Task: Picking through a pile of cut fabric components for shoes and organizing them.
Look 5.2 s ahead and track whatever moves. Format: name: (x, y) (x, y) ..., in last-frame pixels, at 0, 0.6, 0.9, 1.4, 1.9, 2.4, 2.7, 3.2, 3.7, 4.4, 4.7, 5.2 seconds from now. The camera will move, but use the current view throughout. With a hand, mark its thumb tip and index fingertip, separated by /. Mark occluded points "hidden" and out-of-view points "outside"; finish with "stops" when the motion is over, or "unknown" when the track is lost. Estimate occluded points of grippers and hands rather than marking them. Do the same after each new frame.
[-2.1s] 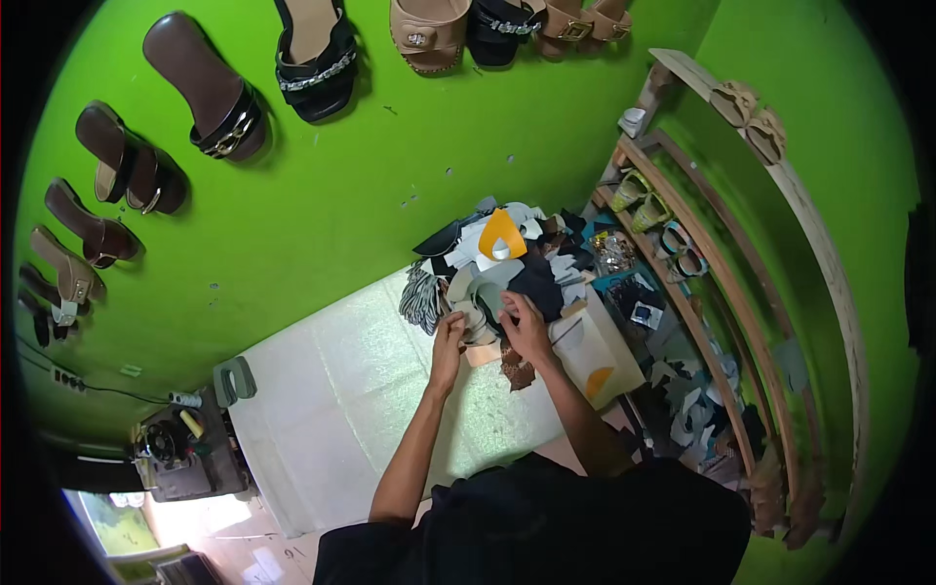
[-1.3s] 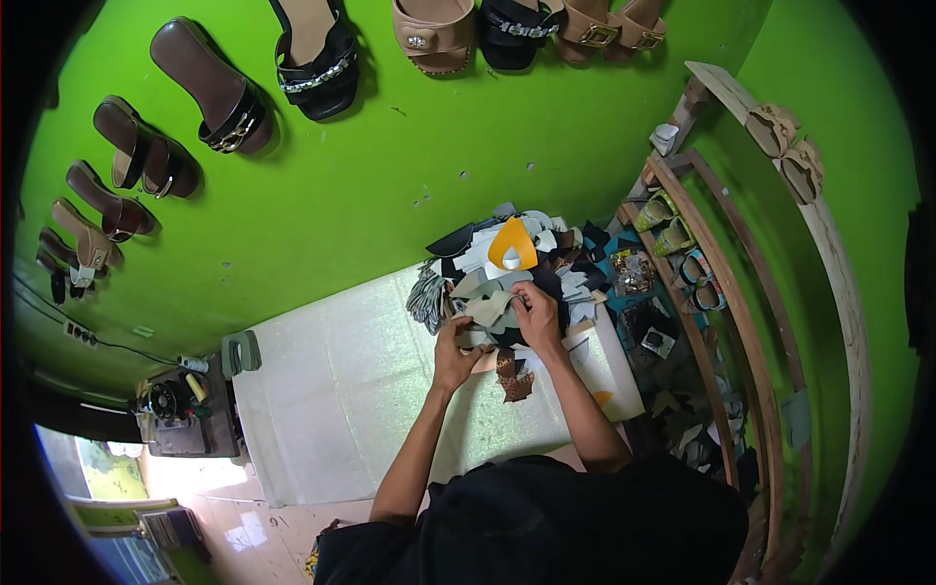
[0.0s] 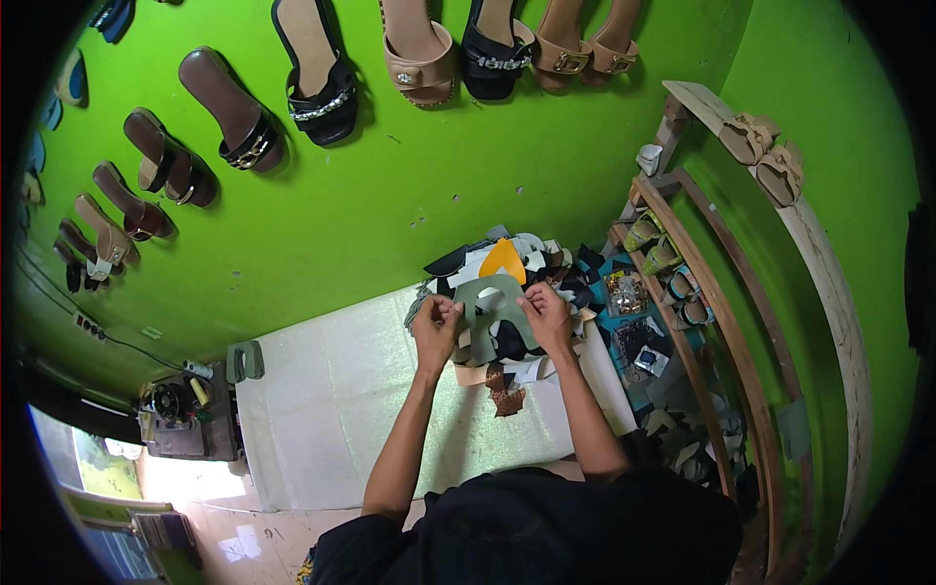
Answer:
green U-shaped fabric piece: (490, 284) (411, 362) (351, 422) (269, 490) (228, 459) (210, 412) (215, 397) (227, 364) (247, 346) stops
left hand: (460, 305)/(451, 310) (394, 401)/(388, 387) (349, 466)/(341, 447) (285, 525)/(271, 506) (241, 496)/(226, 475) (218, 451)/(206, 429) (216, 433)/(208, 410) (224, 398)/(219, 375) (243, 374)/(240, 353) (241, 385)/(236, 369) (224, 409)/(232, 401) (221, 419)/(239, 412)
right hand: (517, 304)/(527, 301) (459, 388)/(445, 360) (408, 442)/(384, 413) (315, 508)/(292, 486) (268, 477)/(248, 457) (240, 438)/(226, 415) (242, 425)/(231, 402) (250, 393)/(242, 370) (268, 366)/(260, 346) (260, 385)/(255, 367) (245, 408)/(251, 392) (262, 441)/(272, 425)

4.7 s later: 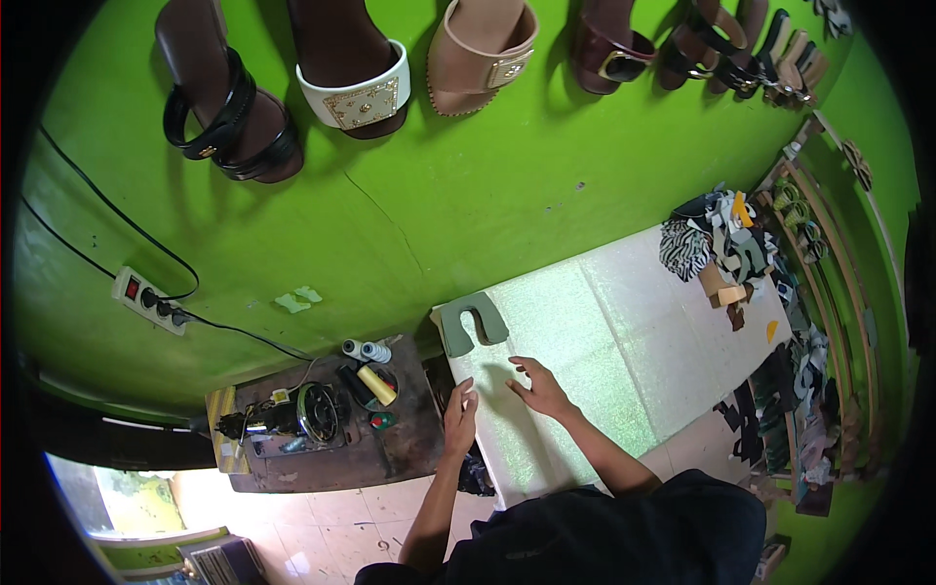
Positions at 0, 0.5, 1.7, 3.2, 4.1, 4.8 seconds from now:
green U-shaped fabric piece: (747, 244) (747, 244) (747, 244) (741, 251) (759, 269) (687, 402)
left hand: (473, 395)/(471, 383) (521, 404)/(528, 387) (762, 359)/(754, 349) (722, 277)/(718, 275) (740, 304)/(737, 293) (663, 455)/(654, 438)
right hand: (510, 385)/(513, 360) (601, 406)/(609, 381) (783, 377)/(788, 362) (751, 266)/(752, 258) (761, 282)/(760, 274) (704, 396)/(697, 385)

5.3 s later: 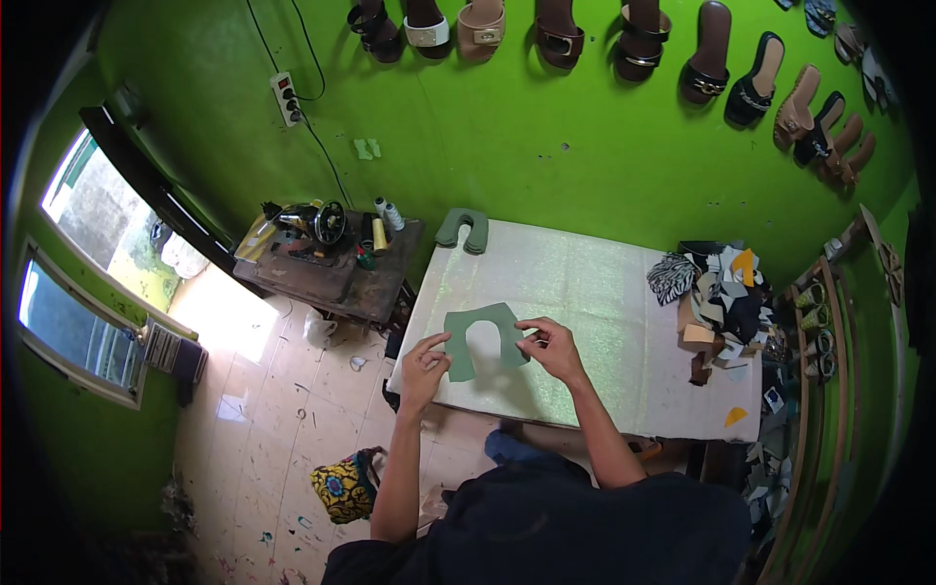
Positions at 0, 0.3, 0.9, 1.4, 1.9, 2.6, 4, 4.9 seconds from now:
green U-shaped fabric piece: (481, 314) (462, 280) (443, 237) (447, 221) (467, 205) (470, 218) stops
left hand: (449, 361)/(447, 338) (431, 328)/(433, 305) (419, 282)/(424, 261) (420, 262)/(429, 244) (445, 235)/(452, 219) (446, 247)/(454, 232) (444, 265)/(460, 261) (631, 396)/(639, 385)
right hand: (522, 345)/(518, 328) (501, 316)/(499, 299) (474, 278)/(473, 261) (472, 261)/(474, 245) (485, 235)/(488, 222) (487, 249)/(489, 238) (495, 296)/(522, 284) (655, 455)/(680, 445)

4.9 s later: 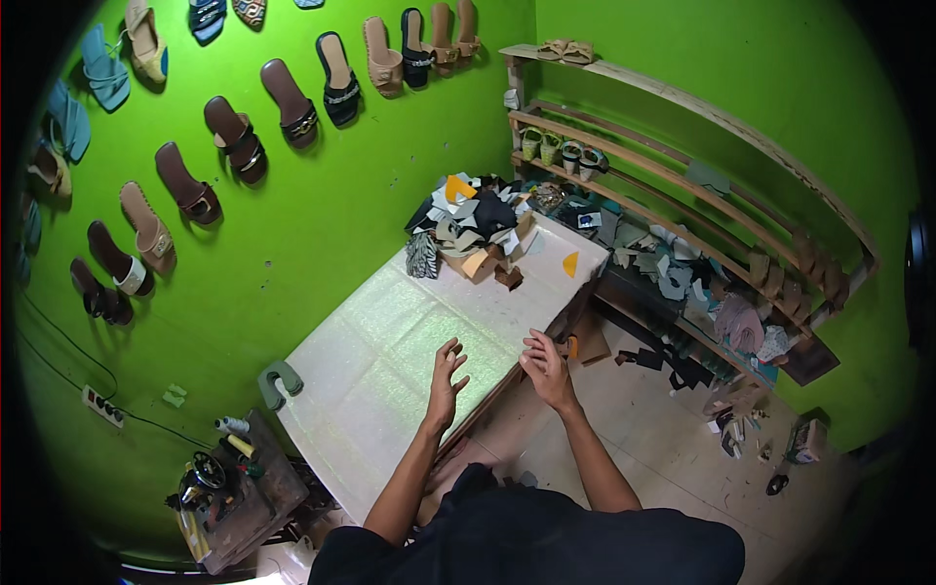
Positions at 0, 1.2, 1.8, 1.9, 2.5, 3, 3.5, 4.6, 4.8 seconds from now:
green U-shaped fabric piece: hidden hidden (468, 221) (467, 219) (474, 199) (469, 220) (457, 256) (398, 435) (362, 446)
left hand: (450, 354)/(455, 341) (462, 259)/(455, 252) (460, 233)/(457, 229) (456, 226)/(454, 224) (468, 222)/(464, 225) (467, 233)/(464, 233) (445, 276)/(447, 285) (416, 470)/(409, 467) (385, 484)/(372, 478)
right hand: (522, 359)/(532, 333) (492, 252)/(490, 236) (476, 228)/(477, 228) (476, 221)/(477, 222) (487, 189)/(488, 192) (492, 250)/(474, 222) (469, 263)/(463, 266) (407, 405)/(397, 409) (388, 423)/(368, 425)

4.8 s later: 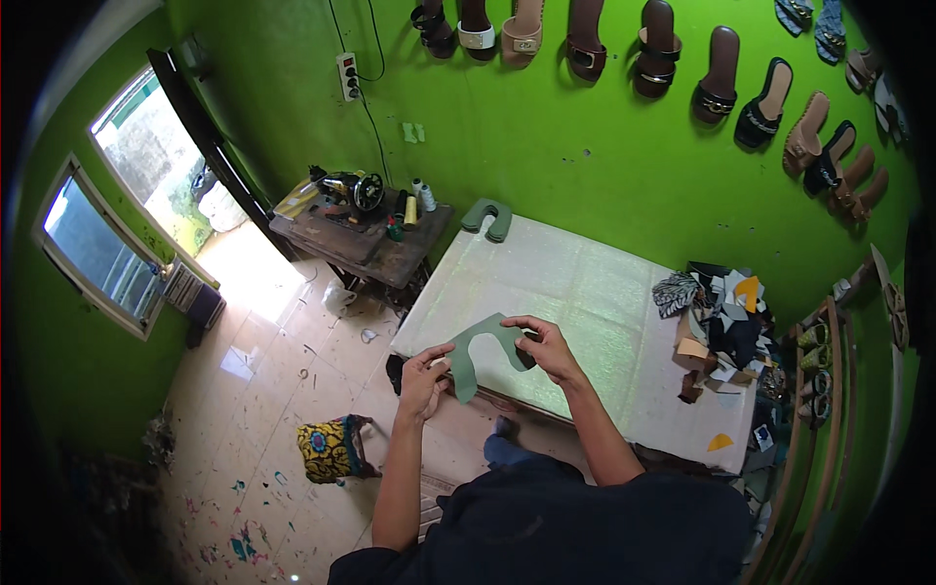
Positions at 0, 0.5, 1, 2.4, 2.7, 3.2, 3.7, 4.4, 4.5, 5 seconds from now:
green U-shaped fabric piece: (481, 329) (449, 259) (457, 229) (495, 204) stops
left hand: (451, 363)/(452, 348) (419, 301)/(418, 280) (427, 258)/(433, 238) (467, 226)/(478, 211) (470, 231)/(481, 218) (467, 248)/(474, 229) (470, 251)/(471, 231) (476, 242)/(503, 252) (488, 254)/(515, 264) (570, 332)/(594, 338)
right hand: (515, 344)/(504, 326) (481, 295)/(474, 266) (477, 270)/(478, 243) (503, 235)/(506, 215) (505, 240)/(509, 222) (487, 248)/(495, 235) (483, 253)/(500, 232) (520, 296)/(554, 295) (532, 316)/(566, 316) (605, 419)/(636, 417)

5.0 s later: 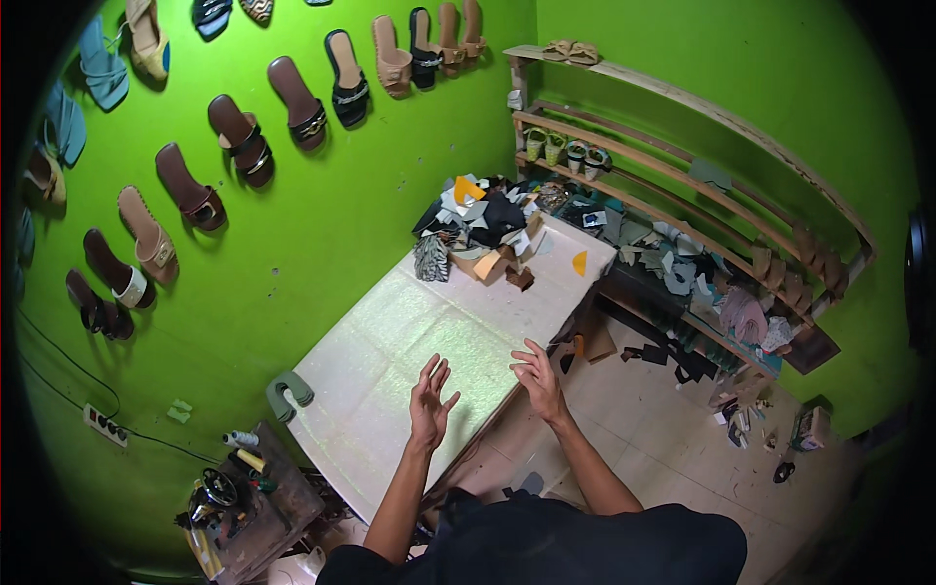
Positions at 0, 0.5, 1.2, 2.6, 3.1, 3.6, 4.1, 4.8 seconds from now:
black U-shaped fabric piece: hidden hidden hidden (496, 207) (486, 240) (460, 290) (432, 388) (373, 430)
left hand: (424, 378)/(438, 357) (478, 327)/(483, 312) (478, 255)/(480, 253) (494, 213)/(480, 206) (479, 239)/(476, 243) (446, 299)/(447, 302) (431, 421)/(424, 417) (377, 464)/(365, 458)
right hand: (517, 371)/(526, 342) (555, 319)/(561, 295) (527, 255)/(529, 238) (515, 200)/(505, 200) (500, 240)/(490, 237) (479, 285)/(473, 282) (452, 366)/(445, 364) (398, 413)/(388, 409)

